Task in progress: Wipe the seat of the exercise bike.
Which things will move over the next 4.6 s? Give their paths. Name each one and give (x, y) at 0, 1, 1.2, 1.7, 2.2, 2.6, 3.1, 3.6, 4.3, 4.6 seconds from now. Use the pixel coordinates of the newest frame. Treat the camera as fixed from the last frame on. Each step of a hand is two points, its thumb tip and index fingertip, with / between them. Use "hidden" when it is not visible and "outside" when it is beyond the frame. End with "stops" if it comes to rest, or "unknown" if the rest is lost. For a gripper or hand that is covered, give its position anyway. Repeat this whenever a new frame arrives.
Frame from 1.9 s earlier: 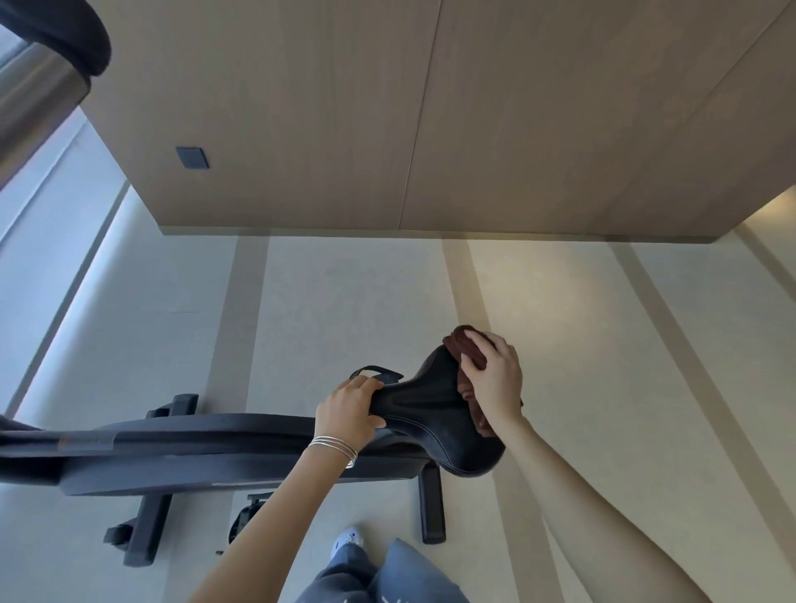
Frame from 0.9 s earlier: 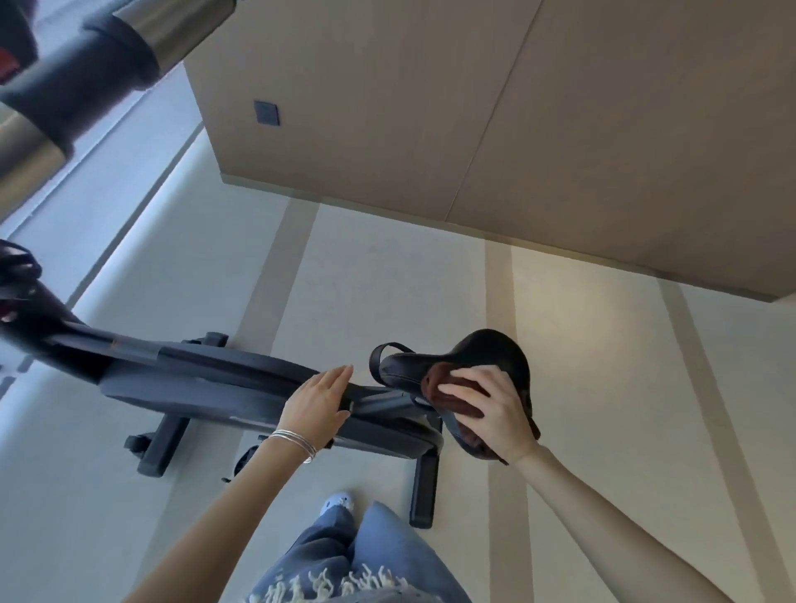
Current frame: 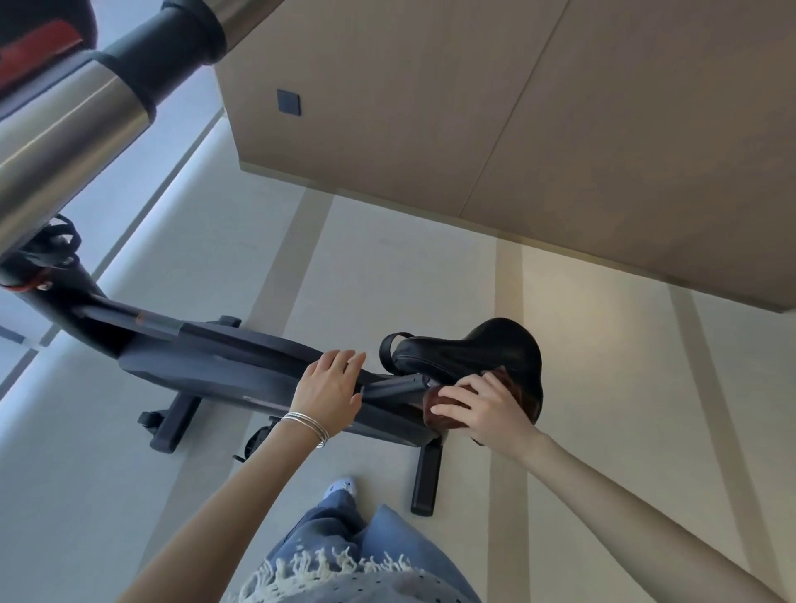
dark brown towel: (466, 403) (502, 331) (542, 349) (541, 412) (529, 416) (525, 387) (526, 389) (495, 360) (521, 440) (515, 375)
left hand: (362, 385)/(363, 345) (434, 365)/(441, 315) (439, 368)/(451, 323) (439, 370)/(455, 334) (439, 369)/(455, 335) (441, 370)/(454, 335) (435, 367)/(452, 329) (376, 372)/(379, 322) (413, 374)/(419, 328) (432, 371)/(438, 330)
right hand: (454, 424)/(437, 411) (490, 307)/(482, 294) (535, 318)/(531, 302) (547, 390)/(565, 373) (530, 408)/(548, 388) (532, 385)/(545, 363) (531, 382)/(532, 359) (448, 346)/(443, 322) (507, 452)/(482, 439) (515, 371)/(519, 344)

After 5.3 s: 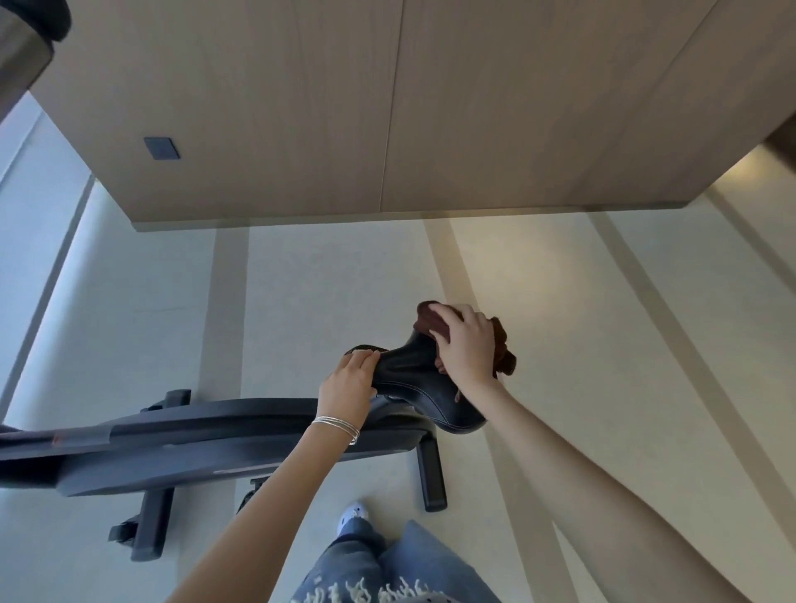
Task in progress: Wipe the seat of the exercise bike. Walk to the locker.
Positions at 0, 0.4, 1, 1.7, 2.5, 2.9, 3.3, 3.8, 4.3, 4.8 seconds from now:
dark brown towel: (465, 338) (478, 375) (694, 502) outside outside outside outside outside outside outside
left hand: (369, 385)/(375, 349) (375, 385)/(374, 350) (616, 445)/(618, 401) outside outside outside outside outside outside outside
right hand: (436, 329)/(432, 306) (485, 386)/(476, 356) (686, 487)/(700, 462) outside outside outside outside outside outside outside

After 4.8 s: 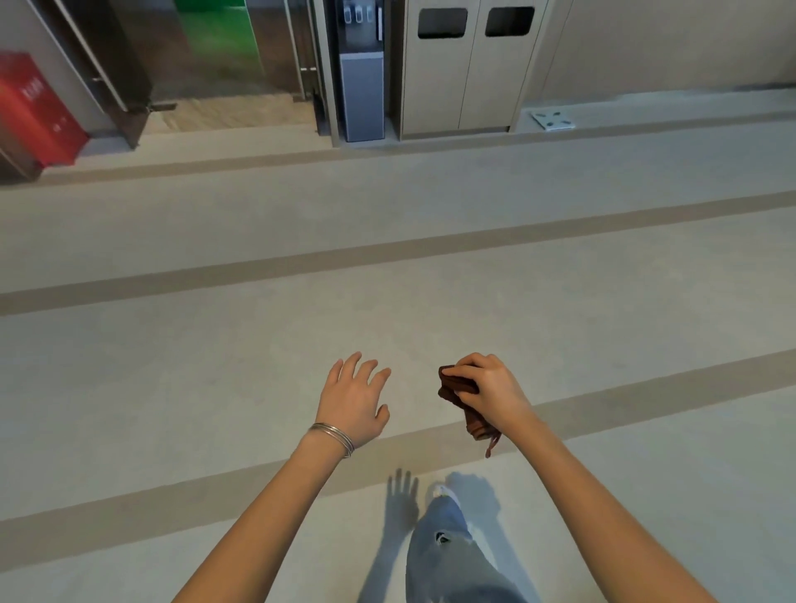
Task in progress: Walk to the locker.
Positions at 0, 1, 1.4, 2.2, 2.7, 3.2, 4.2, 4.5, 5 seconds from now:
dark brown towel: (469, 402) (465, 214) (447, 181) (467, 122) (468, 98) (465, 68) (493, 40) (488, 24) (484, 14)
left hand: (386, 400)/(386, 362) (405, 212)/(403, 193) (397, 171)/(395, 158) (427, 113)/(423, 105) (435, 88)/(434, 82) (434, 61)/(434, 55) (467, 29)/(466, 24) (465, 16)/(464, 11) (462, 9)/(463, 4)
right hand: (460, 387)/(444, 369) (454, 202)/(444, 196) (433, 172)/(429, 168) (450, 117)/(444, 114) (457, 91)/(453, 89) (456, 63)/(456, 59) (483, 36)/(483, 33) (481, 19)/(480, 16) (478, 10)/(477, 7)

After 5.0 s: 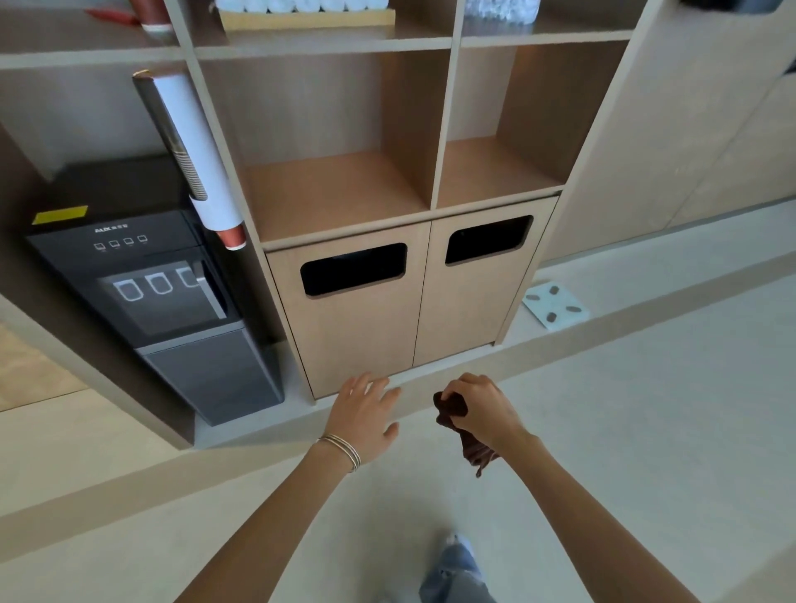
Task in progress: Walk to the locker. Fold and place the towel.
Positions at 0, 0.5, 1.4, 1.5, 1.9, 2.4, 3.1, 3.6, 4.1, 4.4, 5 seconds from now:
dark brown towel: (469, 431) (480, 340) (405, 227) (397, 217) (377, 205) (381, 200) (375, 203) (363, 201) (360, 202) (360, 200) (339, 197)
left hand: (396, 420)/(397, 383) (424, 333)/(422, 308) (372, 237)/(367, 221) (364, 231)/(360, 214) (345, 220)/(340, 205) (370, 204)/(360, 195) (356, 205)/(355, 183) (347, 203)/(342, 200) (334, 200)/(324, 196) (375, 215)/(367, 202) (299, 206)/(287, 205)
right hand: (447, 411)/(443, 393) (463, 328)/(458, 315) (391, 220)/(386, 211) (381, 209)/(378, 200) (363, 202)/(356, 192) (399, 194)/(391, 195) (381, 209)/(382, 197) (376, 204)/(368, 193) (384, 185)/(379, 184) (385, 202)/(379, 196) (368, 189)/(362, 184)

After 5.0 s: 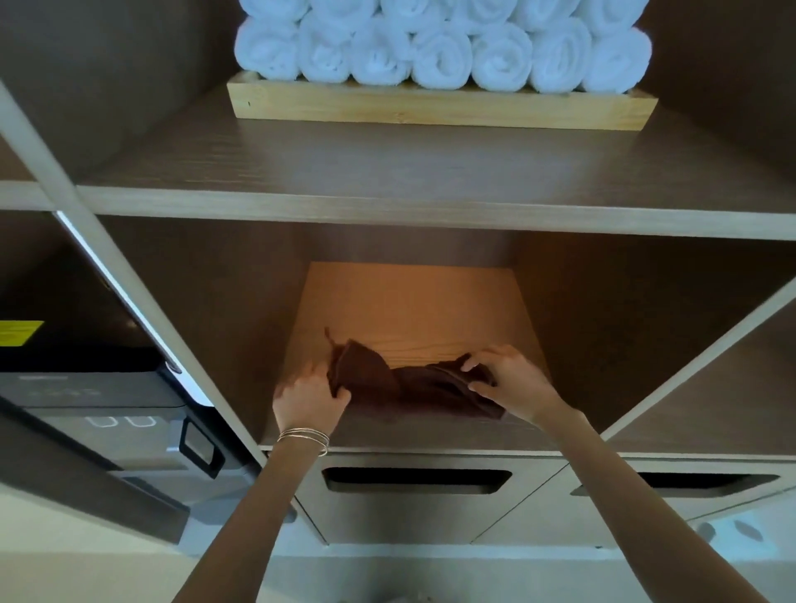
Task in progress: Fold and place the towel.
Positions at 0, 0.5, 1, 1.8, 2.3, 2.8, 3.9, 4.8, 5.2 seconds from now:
dark brown towel: (413, 384) (410, 399) (398, 404) (417, 398) (422, 386) stops
left hand: (341, 386)/(324, 376) (389, 410)/(396, 381) (368, 431)/(363, 384) (349, 351)/(346, 344) (355, 385)/(364, 367) (377, 403)/(378, 379) (411, 401)/(427, 387) (379, 412)/(376, 395) (378, 409)/(375, 399)
right hand: (469, 383)/(461, 368) (480, 405)/(457, 392) (454, 447)/(456, 417) (499, 379)/(495, 373) (512, 393)/(497, 392) (503, 408)/(488, 397) (520, 410)/(512, 407) (493, 442)/(494, 429) (500, 418)/(500, 411)

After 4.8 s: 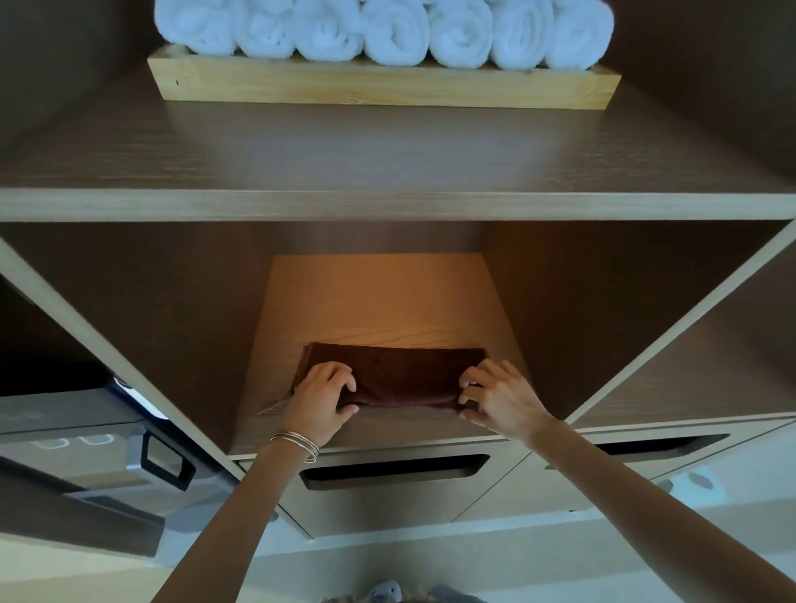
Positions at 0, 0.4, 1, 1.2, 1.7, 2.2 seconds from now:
dark brown towel: (393, 377) (399, 376) (400, 372) (410, 354) (424, 307) (417, 270)
left hand: (355, 408)/(351, 391) (353, 405)/(350, 396) (369, 414)/(371, 381) (386, 401)/(387, 366) (404, 341)/(403, 316) (397, 295)/(396, 278)
right hand: (471, 429)/(471, 416) (477, 405)/(476, 397) (443, 406)/(437, 381) (457, 376)/(450, 361) (463, 317)/(459, 311) (446, 291)/(449, 274)

